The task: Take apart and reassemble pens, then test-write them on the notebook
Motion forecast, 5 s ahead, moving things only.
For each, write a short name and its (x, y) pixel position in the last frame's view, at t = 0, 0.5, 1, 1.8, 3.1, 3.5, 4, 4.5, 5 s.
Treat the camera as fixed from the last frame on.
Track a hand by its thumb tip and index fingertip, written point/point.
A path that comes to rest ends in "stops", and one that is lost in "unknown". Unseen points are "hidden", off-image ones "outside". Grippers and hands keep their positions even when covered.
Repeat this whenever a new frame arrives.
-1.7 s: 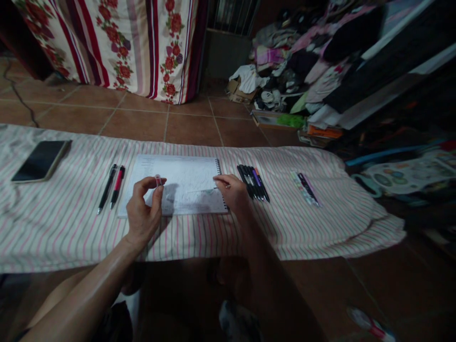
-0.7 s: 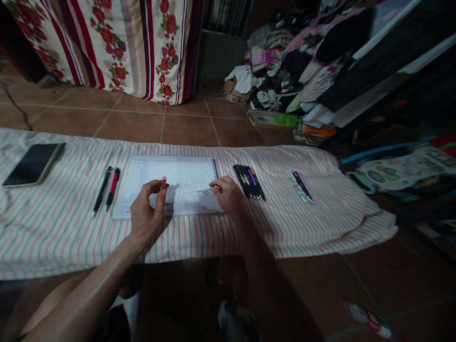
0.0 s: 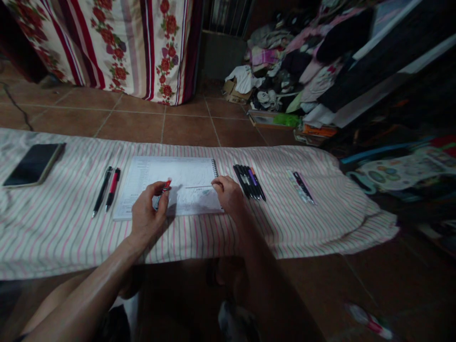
red and black pen barrel: (165, 188) (165, 191) (166, 192) (170, 194) (175, 197) (176, 197) (176, 197) (170, 194) (168, 194)
thin pen ink refill: (199, 186) (197, 185) (197, 183) (198, 183) (188, 191) (186, 192) (186, 191) (180, 185) (179, 185)
left hand: (168, 192)/(166, 185) (169, 194)/(168, 187) (170, 195)/(170, 188) (168, 196)/(174, 191) (176, 199)/(179, 194) (176, 199)/(179, 193) (175, 200)/(180, 194) (170, 196)/(173, 191) (167, 196)/(172, 191)
right hand: (216, 185)/(211, 186) (215, 185)/(210, 186) (216, 184)/(211, 185) (216, 180)/(211, 180) (197, 186)/(194, 181) (193, 187)/(188, 181) (193, 188)/(189, 181) (206, 182)/(202, 183) (202, 184)/(198, 184)

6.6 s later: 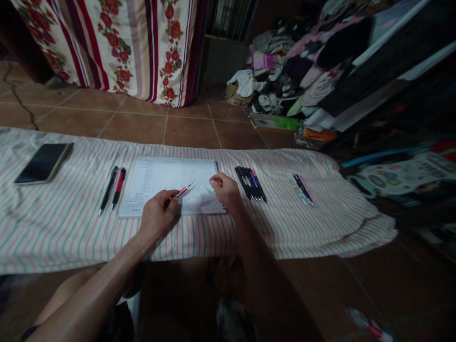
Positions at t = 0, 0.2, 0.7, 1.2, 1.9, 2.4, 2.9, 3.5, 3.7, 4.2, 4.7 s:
small metal pen spring: (212, 181) (213, 177) (207, 179) (204, 178) (199, 181) (197, 181) (197, 181) stops
right hand: (213, 182)/(210, 183) (213, 180)/(213, 179) (207, 178)/(208, 176) (205, 178)/(205, 176) (200, 180)/(201, 177) (199, 180)/(199, 177) stops

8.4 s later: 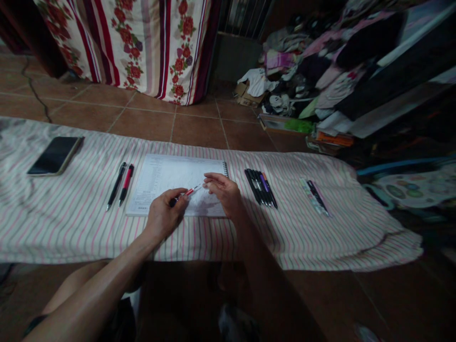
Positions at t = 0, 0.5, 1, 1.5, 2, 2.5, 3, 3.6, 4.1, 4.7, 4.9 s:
right hand: (207, 184)/(205, 176) (207, 186)/(206, 182) (208, 189)/(204, 185) (207, 189)/(203, 185) (205, 191)/(202, 187) (205, 191)/(199, 190) (203, 192)/(199, 185) (202, 192)/(199, 187) (201, 192)/(200, 186) (196, 193)/(197, 191) (195, 193)/(195, 192)

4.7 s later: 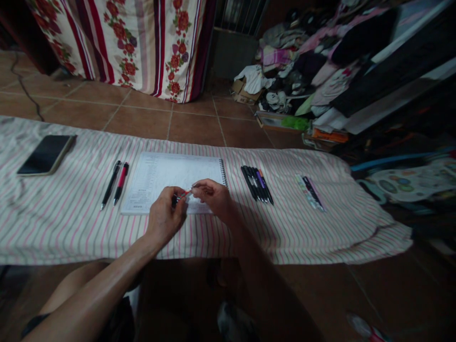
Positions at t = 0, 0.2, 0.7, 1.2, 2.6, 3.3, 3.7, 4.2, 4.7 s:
right hand: (192, 191)/(193, 189) (191, 191)/(191, 190) (191, 192)/(187, 189) (190, 190)/(189, 188) (192, 190)/(189, 187) (219, 180)/(218, 176) (214, 191)/(212, 188) (214, 189)/(211, 186) (211, 183)/(208, 178)

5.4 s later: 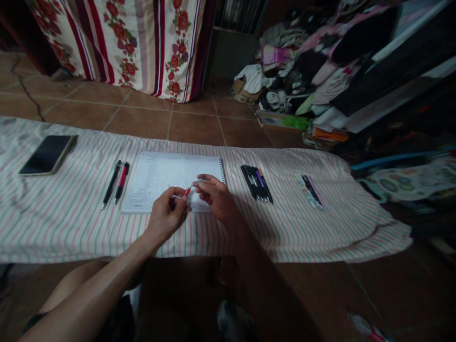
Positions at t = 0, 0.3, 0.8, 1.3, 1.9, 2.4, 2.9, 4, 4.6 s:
right hand: (199, 183)/(198, 178) (202, 180)/(203, 177) (205, 180)/(203, 176) (201, 182)/(200, 178) (201, 183)/(200, 178) (199, 183)/(198, 180) (198, 186)/(195, 183) (195, 190)/(194, 185) (194, 191)/(193, 188)

